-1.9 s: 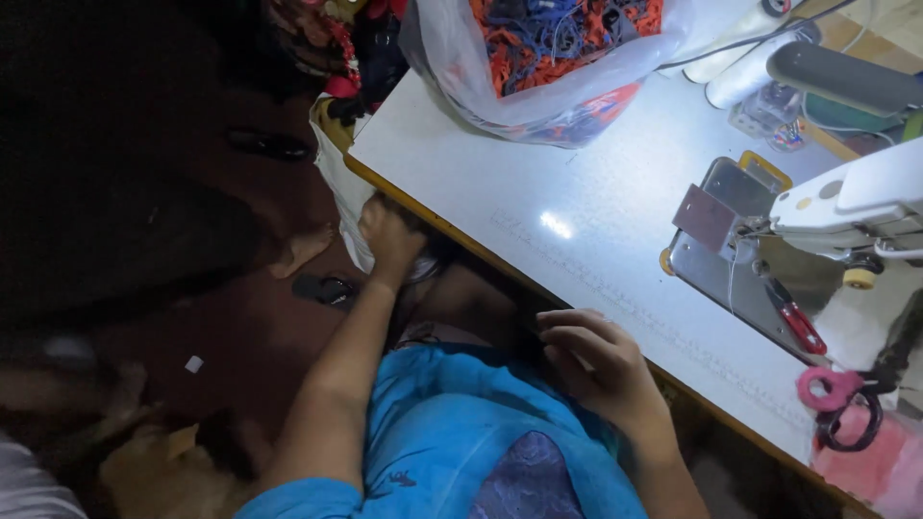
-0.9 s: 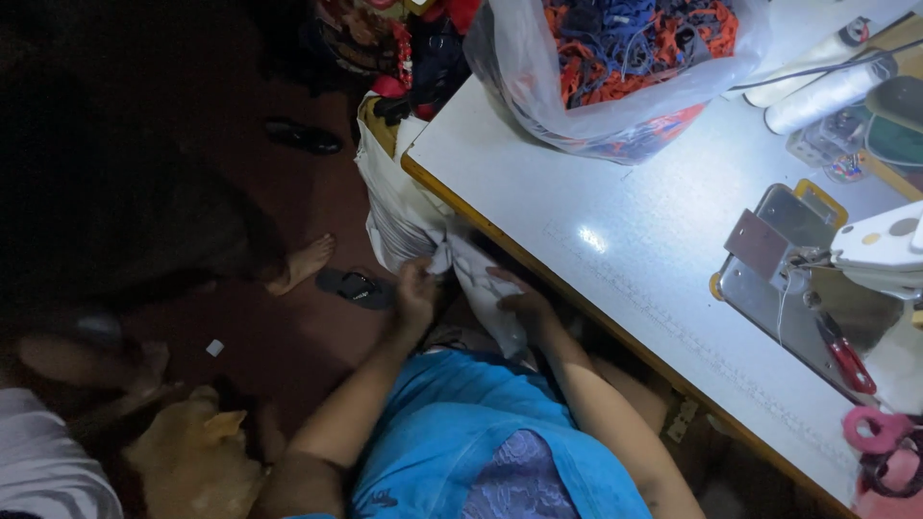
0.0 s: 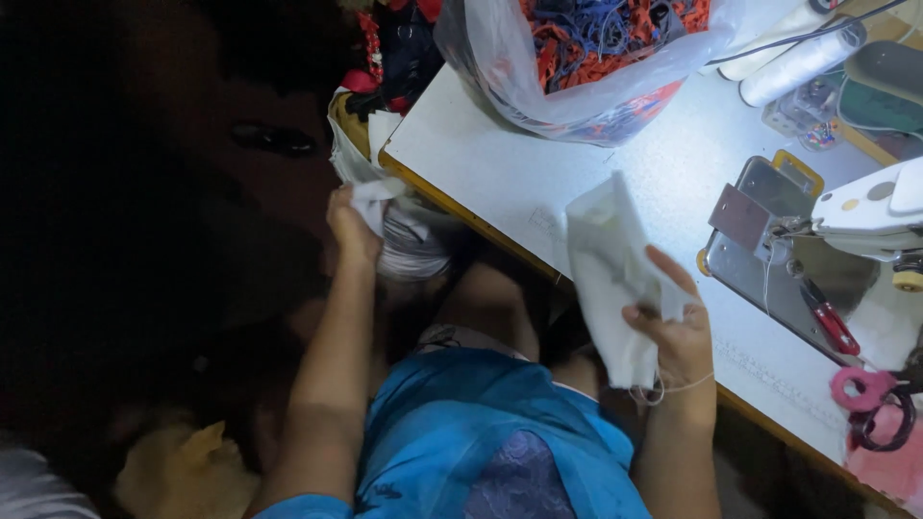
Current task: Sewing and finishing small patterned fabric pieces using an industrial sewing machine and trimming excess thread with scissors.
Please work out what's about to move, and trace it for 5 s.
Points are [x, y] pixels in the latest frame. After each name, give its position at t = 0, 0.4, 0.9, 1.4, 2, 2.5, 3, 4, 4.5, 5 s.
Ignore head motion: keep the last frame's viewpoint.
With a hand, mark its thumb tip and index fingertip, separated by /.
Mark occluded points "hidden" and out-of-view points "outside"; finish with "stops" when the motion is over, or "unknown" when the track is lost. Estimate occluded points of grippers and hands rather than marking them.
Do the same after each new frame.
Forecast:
folded stack of white fabric: [617, 277] [628, 253] [635, 260] [683, 254] [701, 239] [815, 342] [425, 233] hidden hidden hidden
large white fabric piece: [372, 202] [347, 141] [345, 146] [313, 180] [473, 143] [677, 188] [677, 188] [662, 175] [640, 207] [538, 101]
left hand: [353, 183]/[356, 186] [372, 170]/[330, 172] [361, 169]/[361, 162] [319, 161]/[327, 158] [492, 128]/[476, 119] [608, 200]/[601, 152] [419, 242]/[384, 211] [357, 157]/[341, 150] [537, 182]/[518, 155] [506, 96]/[504, 93]
right hand: [620, 315]/[653, 256] [618, 296]/[661, 227] [641, 292]/[649, 239] [684, 280]/[699, 249] [694, 262]/[700, 234] [724, 391]/[759, 366] [517, 343]/[502, 293] [609, 252]/[623, 219] [689, 289]/[687, 263] [798, 351]/[792, 329]

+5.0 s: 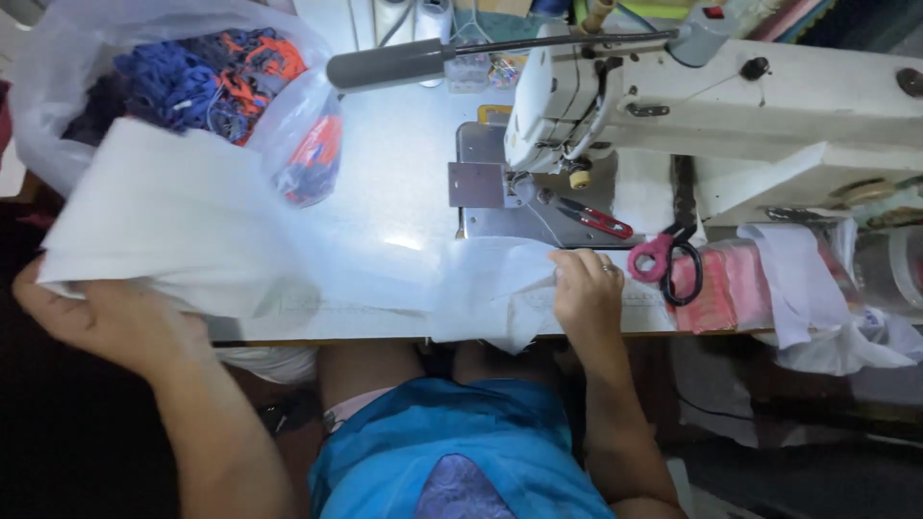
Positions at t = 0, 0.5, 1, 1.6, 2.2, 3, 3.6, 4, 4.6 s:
large white fabric piece: [166, 223] [315, 233] stops
long white fabric strip with loose threads: [483, 288] [501, 282] [432, 193] [448, 200] [449, 200] [452, 204] [428, 176] [427, 186] [443, 210]
pale lavender-white fabric strip: [796, 281] [796, 281] [796, 281] [796, 281] [796, 281] [610, 389] [458, 248] [459, 256] [823, 253]
left hand: [104, 250]/[93, 252] [475, 290]/[485, 216] [422, 172]/[409, 146] [431, 184]/[433, 155] [422, 186]/[434, 167] [420, 177]/[434, 155] [424, 182]/[436, 155] [436, 185]/[446, 172] [422, 193]/[423, 175]
right hand: [564, 270]/[550, 254] [554, 262]/[544, 261] [504, 289]/[486, 284] [592, 229]/[576, 219] [819, 341]/[852, 305] [656, 338]/[586, 338] [464, 168]/[468, 124] [464, 174]/[469, 141] outside

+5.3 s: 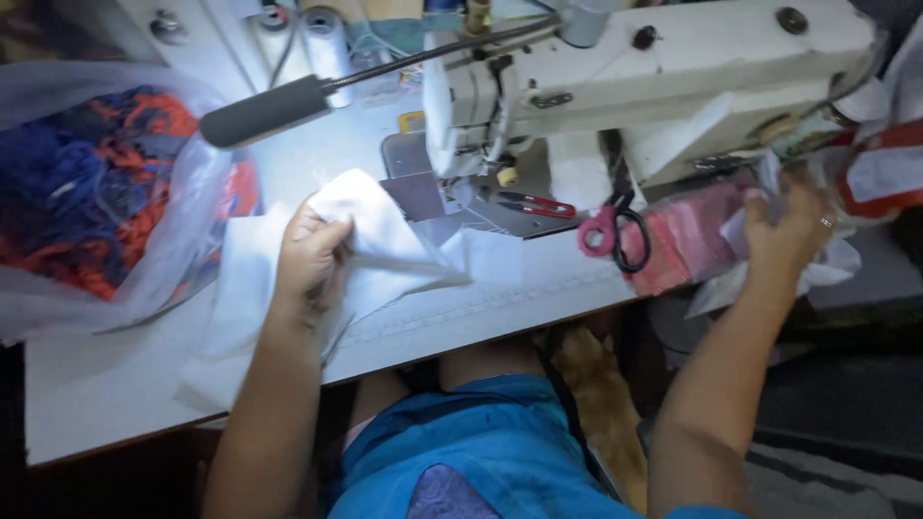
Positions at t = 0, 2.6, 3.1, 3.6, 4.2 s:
long white fabric strip with loose threads: [378, 238] hidden hidden [352, 267] [358, 233]
pale lavender-white fabric strip: [750, 216] hidden hidden [631, 330] [598, 320]
right hand: [755, 191]/[780, 175] [702, 240]/[708, 220] [717, 247]/[713, 227] [737, 307]/[775, 306] [624, 304]/[621, 313]

